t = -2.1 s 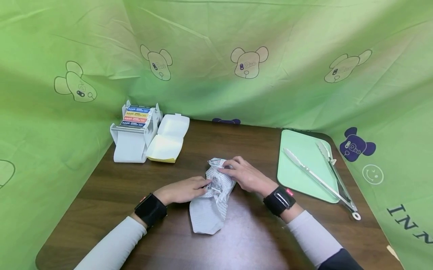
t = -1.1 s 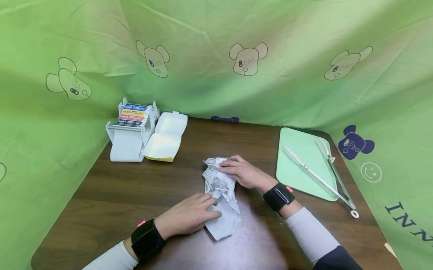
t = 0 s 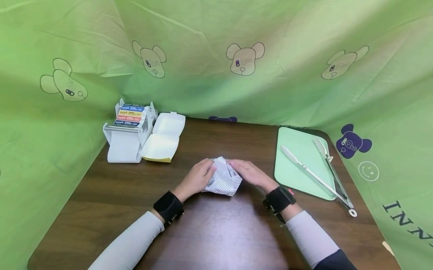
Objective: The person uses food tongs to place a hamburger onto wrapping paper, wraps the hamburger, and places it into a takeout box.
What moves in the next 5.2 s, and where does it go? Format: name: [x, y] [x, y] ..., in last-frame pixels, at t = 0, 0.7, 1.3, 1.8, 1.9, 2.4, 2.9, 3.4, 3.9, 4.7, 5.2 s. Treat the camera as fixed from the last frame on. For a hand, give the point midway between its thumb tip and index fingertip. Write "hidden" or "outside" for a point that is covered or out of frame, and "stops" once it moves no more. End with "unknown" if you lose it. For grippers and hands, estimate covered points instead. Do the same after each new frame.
left hand: [216, 169] [214, 167] [216, 167] [217, 168] [217, 168] [217, 169] [215, 168] [201, 157] [143, 139] [107, 141] [105, 144]
right hand: [228, 167] [228, 170] [227, 168] [224, 169] [223, 171] [218, 181] [216, 185] stops

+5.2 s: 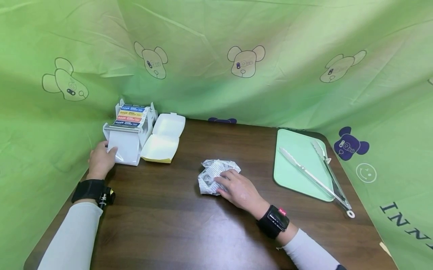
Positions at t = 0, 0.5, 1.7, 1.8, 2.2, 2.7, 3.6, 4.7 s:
black sticker label: [127, 124] [127, 124] [127, 124] [127, 124] [121, 128] [127, 128] [219, 151] [220, 163]
left hand: [105, 144] [105, 144] [102, 143] [101, 138] [97, 126] [117, 117] [206, 147] [209, 165]

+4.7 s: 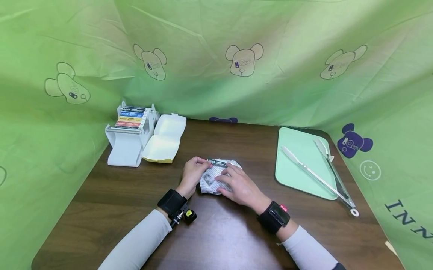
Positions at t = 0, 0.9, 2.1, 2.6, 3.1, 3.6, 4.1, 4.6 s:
hamburger in printed wrapping paper: [218, 176] [219, 176] [220, 177] [225, 177] [228, 178] [230, 179] [233, 181] [239, 184]
white and yellow clamshell takeout box: [165, 140] [165, 140] [165, 140] [165, 140] [165, 140] [165, 139] [168, 143] [180, 148]
black sticker label: [218, 163] [220, 164] [220, 164] [224, 164] [227, 165] [230, 167] [233, 168] [237, 171]
left hand: [209, 164] [214, 171] [214, 172] [215, 168] [180, 155] [166, 162] [174, 168] [186, 176]
right hand: [217, 187] [217, 187] [218, 187] [226, 187] [229, 189] [232, 191] [235, 193] [240, 196]

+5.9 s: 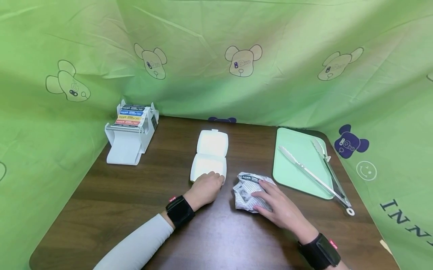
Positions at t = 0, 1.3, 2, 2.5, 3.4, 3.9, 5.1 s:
hamburger in printed wrapping paper: [252, 192] [260, 198] [265, 199] [265, 200] [265, 193] [229, 168] [220, 171]
white and yellow clamshell takeout box: [210, 157] [223, 157] [224, 154] stops
black sticker label: [252, 179] [260, 184] [265, 184] [264, 186] [264, 177] [229, 153] [220, 157]
left hand: [219, 188] [235, 186] [256, 192] [256, 194] [257, 186] [220, 162] [211, 164]
right hand: [256, 206] [267, 207] [280, 197] [279, 198] [279, 189] [244, 165] [233, 164]

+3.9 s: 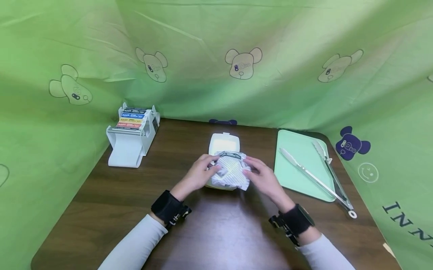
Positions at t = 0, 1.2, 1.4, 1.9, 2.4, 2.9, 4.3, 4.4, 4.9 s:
hamburger in printed wrapping paper: [229, 170] [220, 173] [221, 174] [221, 180] [220, 183] stops
white and yellow clamshell takeout box: [224, 151] [224, 151] [221, 155] [220, 160] [220, 162] stops
black sticker label: [230, 155] [221, 159] [220, 162] [220, 166] stops
left hand: [220, 164] [212, 166] [210, 168] [212, 173] [211, 180] [210, 178] [210, 178] [210, 178] [208, 174]
right hand: [245, 167] [233, 166] [233, 168] [232, 175] [232, 182] [232, 184] [231, 184] [232, 184] [236, 181]

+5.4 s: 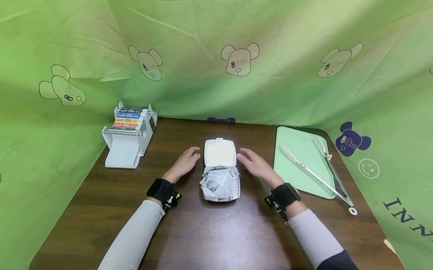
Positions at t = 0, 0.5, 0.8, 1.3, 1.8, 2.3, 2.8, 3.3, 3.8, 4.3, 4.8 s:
hamburger in printed wrapping paper: [221, 183] [221, 183] [221, 183] [221, 183] [219, 195] [219, 197] [218, 198] [218, 198] [217, 199] hidden hidden
white and yellow clamshell takeout box: [220, 165] [220, 165] [220, 164] [221, 170] [220, 180] [220, 180] [219, 181] [219, 181] [219, 180] [219, 178] [221, 172]
left hand: [199, 152] [204, 147] [204, 141] [206, 161] [204, 181] [208, 186] [206, 190] [206, 191] [206, 191] [207, 182] [207, 177]
right hand: [240, 153] [236, 145] [238, 142] [238, 163] [236, 182] [235, 187] [234, 189] [234, 190] [234, 189] [235, 180] [238, 167]

